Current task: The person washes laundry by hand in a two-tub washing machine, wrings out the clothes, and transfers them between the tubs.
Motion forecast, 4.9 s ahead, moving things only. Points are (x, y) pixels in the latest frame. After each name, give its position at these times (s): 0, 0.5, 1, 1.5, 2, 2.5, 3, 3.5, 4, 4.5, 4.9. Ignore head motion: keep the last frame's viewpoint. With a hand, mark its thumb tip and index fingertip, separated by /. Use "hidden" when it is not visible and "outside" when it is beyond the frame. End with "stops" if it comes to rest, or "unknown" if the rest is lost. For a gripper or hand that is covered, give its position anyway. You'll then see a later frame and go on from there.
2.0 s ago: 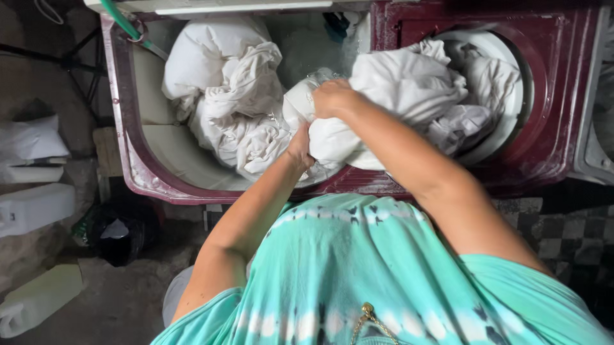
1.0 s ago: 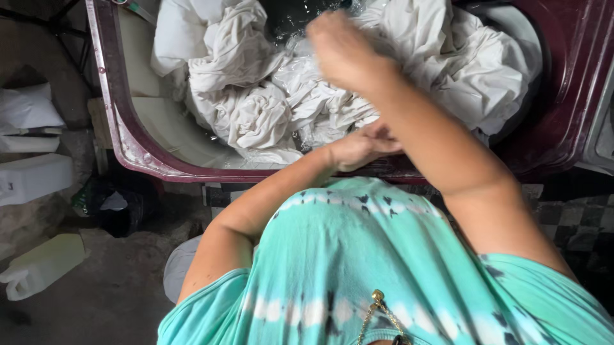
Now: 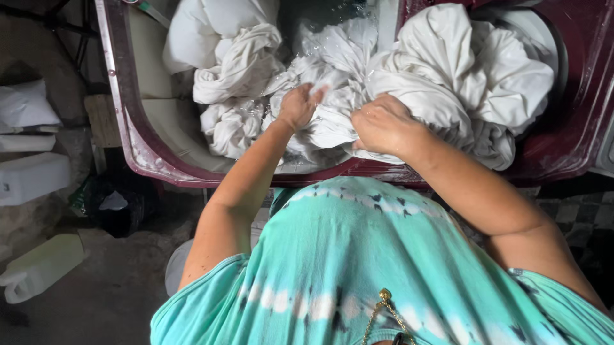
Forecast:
wet white sheet: (422, 86) (395, 101) (414, 84) (431, 75) (421, 72) (434, 70) (479, 76) (474, 62) (454, 68) (419, 49) (494, 48)
left hand: (324, 91)/(313, 93) (207, 63)/(225, 81) (245, 60)/(204, 32) (297, 58)/(287, 61) (258, 87)/(247, 84) (368, 80)/(361, 57) (467, 80)/(459, 34) (309, 88)/(304, 64) (268, 103)/(254, 66) (347, 70)/(343, 48) (458, 67)/(458, 18)
right hand: (357, 146)/(370, 130) (424, 153)/(437, 128) (490, 81)/(514, 58) (344, 108)/(345, 42) (385, 105)/(383, 103) (501, 45)/(485, 30) (537, 84)/(552, 57) (340, 97)/(360, 33) (362, 110)/(359, 109) (424, 54)/(410, 39) (561, 62)/(582, 13)

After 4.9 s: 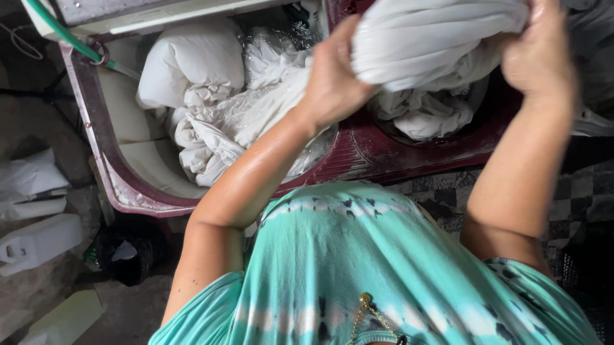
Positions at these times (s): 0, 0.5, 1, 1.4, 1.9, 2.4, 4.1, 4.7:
wet white sheet: (427, 48) (425, 64) (416, 65) (406, 73) (390, 77) (407, 70) (402, 67) (431, 73)
left hand: (392, 76)/(379, 32) (383, 67)/(387, 33) (250, 131)/(229, 119) (269, 179)/(247, 112) (316, 99)/(303, 84) (358, 74)/(353, 22) (343, 82)/(329, 49) (364, 76)/(363, 58)
right hand: (501, 42)/outside (472, 62)/(494, 39) (325, 115)/(320, 98) (320, 111)/(316, 113) (448, 69)/(428, 44) (476, 54)/(478, 29) unknown

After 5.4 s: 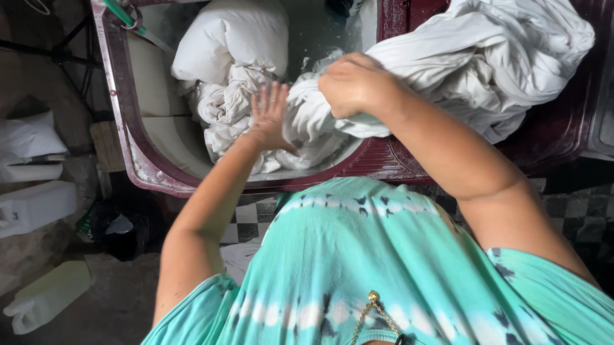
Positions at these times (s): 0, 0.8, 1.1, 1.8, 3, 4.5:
wet white sheet: (460, 67) (367, 60) (396, 51) (453, 63) (430, 49) (396, 62)
left hand: (301, 152)/(286, 86) (319, 38)/(310, 5) (311, 108)/(296, 49) (313, 55)/(308, 47) (317, 60)/(330, 49) (360, 95)/(331, 72)
right hand: (346, 102)/(342, 97) (326, 103)/(368, 4) (329, 64)/(330, 42) (506, 46)/(540, 21) (370, 16)/outside (501, 61)/(497, 61)

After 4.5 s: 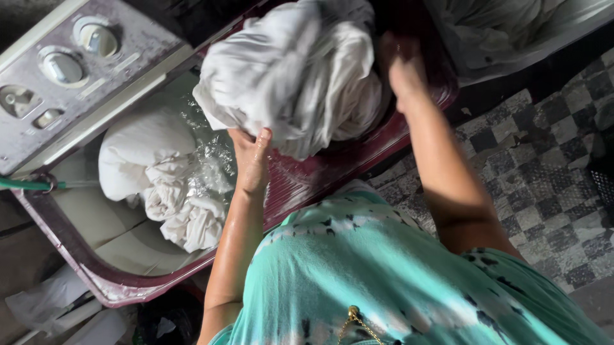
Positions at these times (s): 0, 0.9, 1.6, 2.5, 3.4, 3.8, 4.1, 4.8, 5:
wet white sheet: (293, 81) (297, 93) (354, 47) (271, 76) outside (496, 3) (458, 19) outside outside
left hand: (269, 131)/(244, 114) (261, 148)/(246, 126) (299, 88)/(297, 72) (193, 129)/(203, 106) outside outside outside (384, 55)/(351, 10) (338, 33)/(286, 25)
right hand: (382, 39)/(385, 35) (369, 53)/(361, 44) (457, 5)/outside (405, 13)/(400, 1) outside outside outside outside (440, 33)/outside

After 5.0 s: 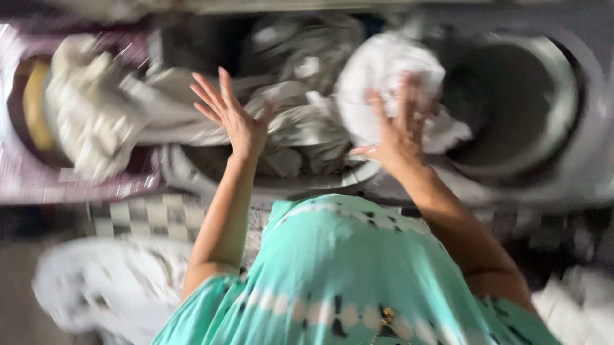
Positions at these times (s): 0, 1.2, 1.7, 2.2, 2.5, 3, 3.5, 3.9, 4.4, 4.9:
wet white sheet: (369, 96) (210, 114) (263, 129) (413, 165) (363, 140) (361, 125) (439, 163) (379, 155) (362, 143) (355, 163)
left hand: (273, 106)/(219, 75) (72, 126)/(62, 116) (128, 141)/(137, 121) (483, 162)/(466, 142) (331, 105)/(337, 59) (314, 86)/(328, 84) (414, 141)/(434, 119) (333, 155)/(350, 130) (364, 230)/(374, 218) (242, 191)/(241, 179)
right hand: (357, 155)/(374, 91) (308, 94)/(313, 83) unknown

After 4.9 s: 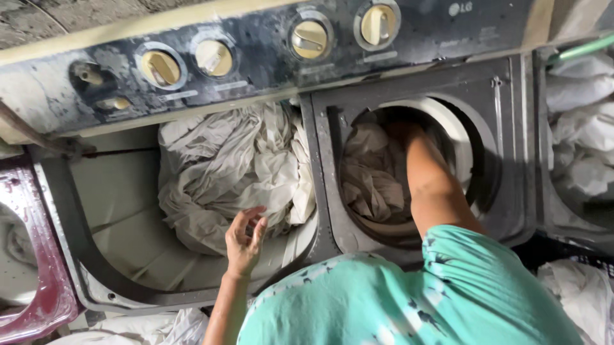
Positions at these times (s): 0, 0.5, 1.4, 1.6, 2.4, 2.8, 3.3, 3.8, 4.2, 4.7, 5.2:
wet white sheet: (374, 172) (401, 152) (384, 173) (390, 155) (387, 140) (403, 143) (417, 157) (417, 140) (417, 140) (414, 129) (399, 125)
left hand: (269, 216)/(266, 206) (295, 193)/(293, 184) (345, 210)/(318, 162) (339, 205)/(311, 160) (345, 199)/(310, 156) (395, 206)/(401, 172) (400, 205)/(397, 183) (403, 209)/(399, 187) (411, 203)/(406, 183) (409, 202)/(402, 184) (400, 198)/(392, 180)
right hand: (383, 119)/(391, 115) (387, 143)/(411, 124) (383, 148)/(392, 148) (403, 141)/(414, 141) (364, 139)/(372, 126) (411, 152)/(417, 145) (425, 155)/(443, 141) (373, 128)/(384, 109) (390, 137)/(395, 131) (389, 144)/(392, 133) (386, 137)/(391, 123)

